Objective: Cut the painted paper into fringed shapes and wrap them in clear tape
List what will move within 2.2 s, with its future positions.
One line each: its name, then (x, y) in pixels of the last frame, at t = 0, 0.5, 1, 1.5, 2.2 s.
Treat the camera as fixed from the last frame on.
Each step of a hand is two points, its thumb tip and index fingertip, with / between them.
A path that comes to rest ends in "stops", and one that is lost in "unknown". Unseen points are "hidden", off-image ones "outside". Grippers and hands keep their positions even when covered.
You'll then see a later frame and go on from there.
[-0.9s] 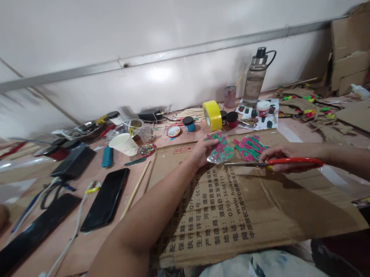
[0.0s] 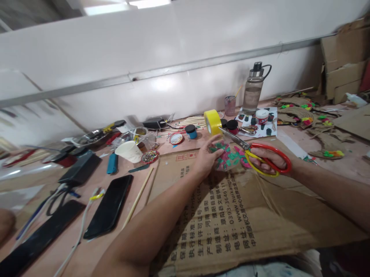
scissors with red and yellow handles: (251, 151) (248, 152) (266, 151) (262, 166) (255, 194)
left hand: (227, 151)/(217, 136) (219, 142)/(219, 144) (222, 143)/(219, 146) (222, 144)/(219, 147) (222, 145)/(222, 146)
right hand: (249, 150)/(258, 164) (244, 156)/(249, 161) (256, 162)/(252, 151) unknown

